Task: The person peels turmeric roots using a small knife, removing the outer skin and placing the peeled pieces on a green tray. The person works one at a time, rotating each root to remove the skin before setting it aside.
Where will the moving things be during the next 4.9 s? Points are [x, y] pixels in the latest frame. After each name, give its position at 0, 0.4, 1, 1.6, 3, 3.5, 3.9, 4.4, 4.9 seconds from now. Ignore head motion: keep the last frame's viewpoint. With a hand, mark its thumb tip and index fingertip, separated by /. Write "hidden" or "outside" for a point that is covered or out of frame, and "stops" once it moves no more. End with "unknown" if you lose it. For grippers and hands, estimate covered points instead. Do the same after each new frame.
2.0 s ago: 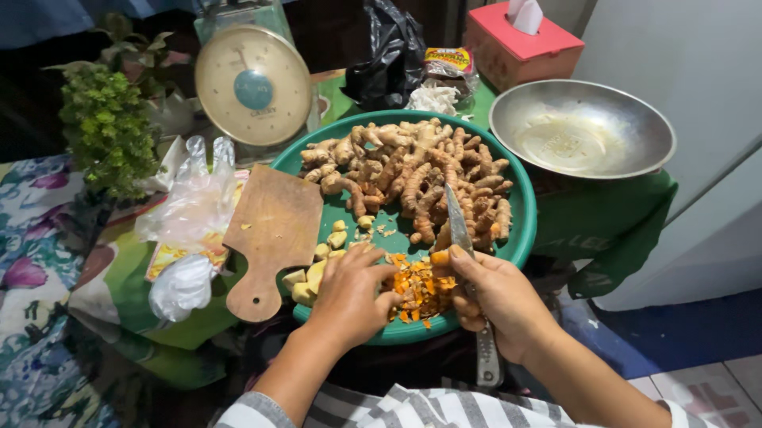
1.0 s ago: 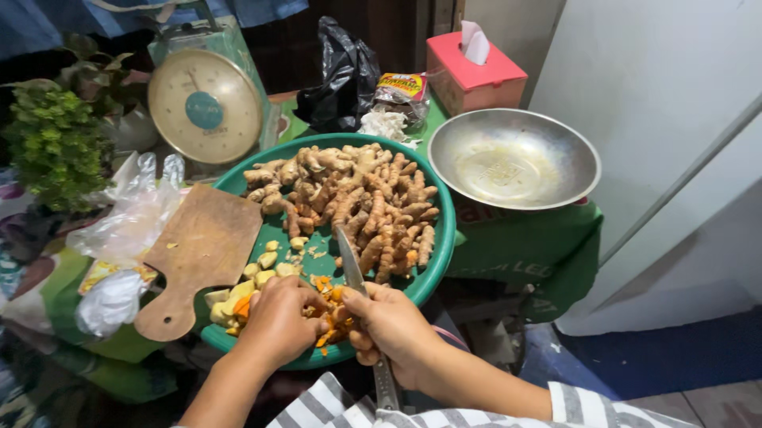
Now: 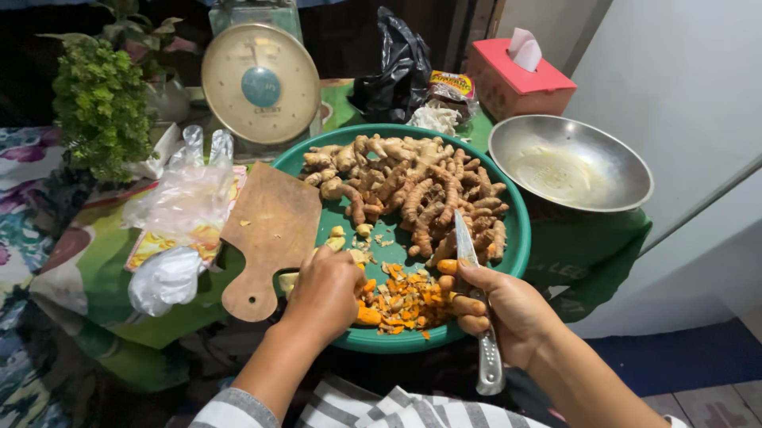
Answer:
small metal knife: [476, 300] [466, 303] [451, 313] [416, 312] [424, 298] [410, 298] [407, 290] [414, 304] [409, 295]
small turmeric root: hidden hidden hidden [376, 260] [380, 259] [377, 256] [386, 273] [376, 256] [384, 265]
left hand: [352, 286]/[360, 285] [369, 294]/[373, 292] [355, 299]/[356, 297] [365, 266]/[368, 252] [367, 261]/[368, 248] [369, 264]/[372, 254] [375, 271]/[376, 260] [367, 261]/[370, 250] [373, 268]/[375, 257]
right hand: [464, 263]/[444, 269] [449, 269]/[437, 288] [441, 269]/[420, 301] [397, 294]/[384, 257] [410, 268]/[393, 249] [399, 290]/[384, 261] [399, 285]/[384, 264] [401, 292]/[386, 254] [400, 289]/[390, 263]

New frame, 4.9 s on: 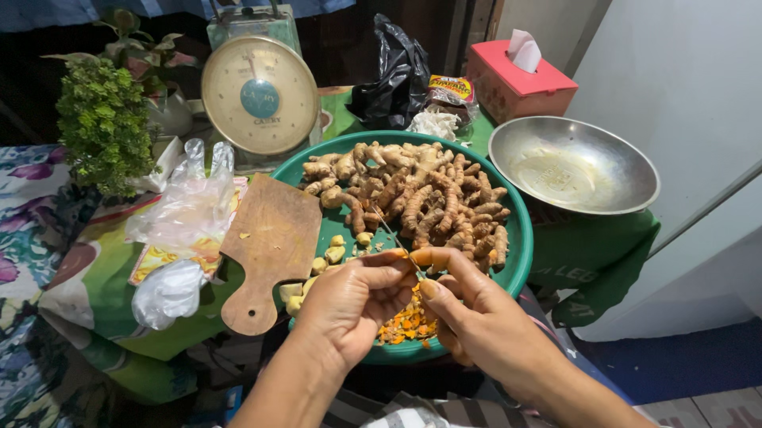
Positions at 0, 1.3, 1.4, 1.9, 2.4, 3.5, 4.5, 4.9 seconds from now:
small metal knife: [433, 292] [427, 275] [427, 274] [432, 280] [430, 282] [437, 284] [442, 294] [430, 296]
small turmeric root: [406, 264] [404, 251] [408, 254] [399, 252] [398, 251] [396, 244] [401, 258] [382, 253]
left hand: [395, 267]/[397, 257] [391, 260]/[396, 248] [397, 260]/[402, 252] [390, 257]/[394, 245] [389, 261]/[391, 247] [383, 248]/[385, 235] [393, 263]/[395, 250] [390, 266]/[382, 234]
right hand: [426, 286]/[413, 261] [424, 279]/[409, 257] [427, 276]/[413, 255] [428, 282]/[410, 245] [422, 285]/[408, 255] [425, 267]/[410, 241] [430, 259]/[411, 255] [423, 291]/[405, 254]

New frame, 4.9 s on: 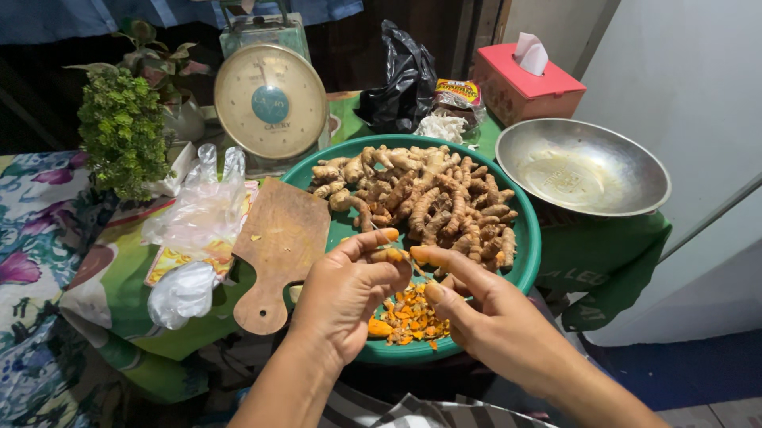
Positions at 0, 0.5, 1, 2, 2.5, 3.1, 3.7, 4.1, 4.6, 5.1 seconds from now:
small metal knife: [438, 297] [472, 292] [478, 310] [448, 300] [445, 302] [444, 297] [466, 297] [442, 306] [444, 303] [449, 301]
small turmeric root: [391, 254] [383, 290] [383, 290] hidden hidden hidden hidden hidden hidden hidden
small turmeric root: hidden hidden hidden [411, 253] [407, 257] [413, 264] [411, 257] [397, 252] [403, 257] [418, 279]
left hand: [398, 267]/[390, 235] [375, 243]/[374, 226] [356, 295]/[365, 288] [393, 271]/[397, 247] [392, 264]/[395, 252] [400, 263]/[400, 253] [398, 257]/[398, 244] [387, 260]/[388, 248] [391, 265]/[392, 251] [408, 269]/[409, 261]
right hand: [431, 291]/[413, 255] [461, 252]/[442, 252] [466, 277]/[457, 297] [443, 286]/[425, 253] [434, 280]/[416, 259] [433, 275]/[414, 259] [453, 262]/[434, 253] [435, 285]/[411, 258] [438, 282]/[412, 258] [435, 273]/[415, 259]

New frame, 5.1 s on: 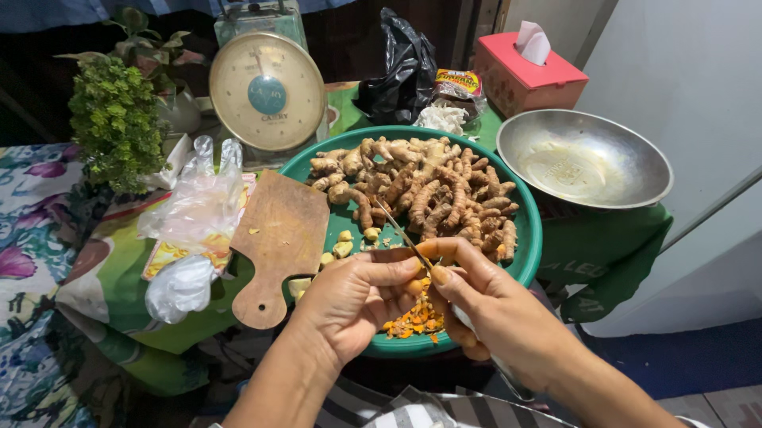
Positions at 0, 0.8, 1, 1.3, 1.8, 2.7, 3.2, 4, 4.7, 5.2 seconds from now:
small turmeric root: [418, 273] [400, 251] [400, 250] [416, 265] [417, 263] [420, 264] [400, 253] [404, 255] [421, 270] [402, 255]
left hand: [408, 263]/[409, 255] [395, 258]/[392, 249] [393, 259]/[392, 248] [401, 263]/[401, 255] [402, 262]/[404, 252] [406, 265]/[406, 256] [390, 255]/[387, 244] [395, 260]/[395, 251] [409, 269]/[413, 259] [390, 265]/[394, 247]
right hand: [435, 267]/[414, 253] [430, 283]/[408, 252] [435, 277]/[415, 256] [434, 274]/[415, 256] [439, 269]/[419, 256] [439, 272]/[420, 260] [443, 272]/[424, 242] [433, 277]/[415, 261] [436, 267]/[419, 260] [439, 273]/[414, 252]

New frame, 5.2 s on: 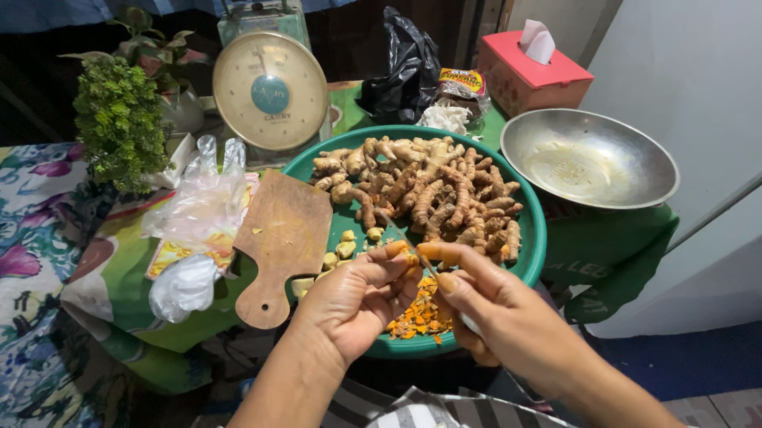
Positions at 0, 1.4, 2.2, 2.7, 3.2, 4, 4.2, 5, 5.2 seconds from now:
small metal knife: [452, 297] [471, 294] [451, 304] [466, 304] [496, 298] [498, 300] [501, 301] [497, 308] [497, 308]
small turmeric root: [407, 256] [418, 262] [415, 260] [416, 279] hidden hidden hidden hidden hidden
thick peeled orange turmeric root: [389, 324] [389, 324] [389, 324] [389, 324] [389, 324] hidden hidden hidden [359, 299]
left hand: [395, 266]/[399, 248] [407, 268]/[408, 253] [404, 275]/[411, 261] [404, 287]/[410, 271] [349, 282]/[355, 277] [398, 317]/[400, 312] [386, 310]/[390, 308] [384, 330]/[384, 308] [347, 314]/[354, 309]
right hand: [445, 275]/[420, 253] [466, 256]/[444, 251] [443, 284]/[417, 265] [457, 264]/[440, 269] [490, 258]/[470, 277] [492, 264]/[480, 290] [494, 267]/[479, 288] [488, 271]/[478, 295] [488, 271]/[479, 297]

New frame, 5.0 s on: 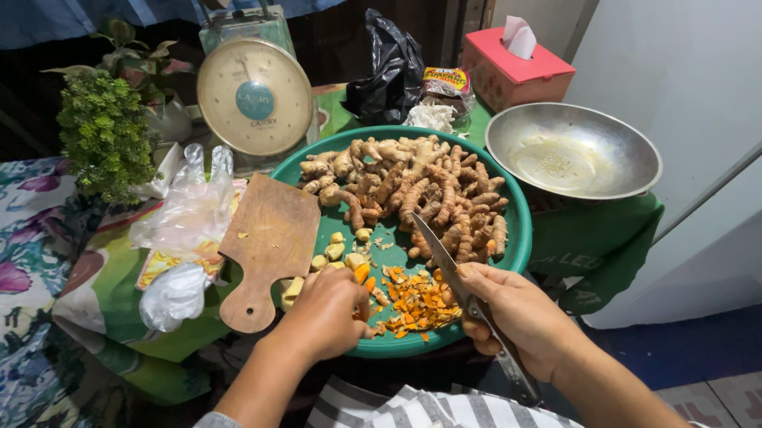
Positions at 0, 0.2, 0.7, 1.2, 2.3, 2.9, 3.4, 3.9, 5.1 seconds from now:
small metal knife: [474, 306] [473, 306] [465, 310] [464, 310] [453, 295] [430, 244] [400, 264] [400, 264] hidden
thick peeled orange turmeric root: hidden [331, 304] [287, 289] stops
left hand: [367, 333]/[366, 311] [329, 319]/[336, 313] [332, 316]/[351, 310] [342, 318]/[345, 317] [419, 280]/[414, 274] [398, 281]/[392, 269] [382, 357]/[378, 335] [363, 351]/[357, 323] [339, 323]/[320, 317]
right hand: [464, 270]/[455, 294] [464, 270]/[456, 295] [452, 272]/[449, 299] [455, 276]/[447, 299] [431, 279]/[426, 286] [425, 264]/[429, 242] [426, 277]/[419, 286] [375, 358]/[365, 329] [362, 284]/[351, 254]

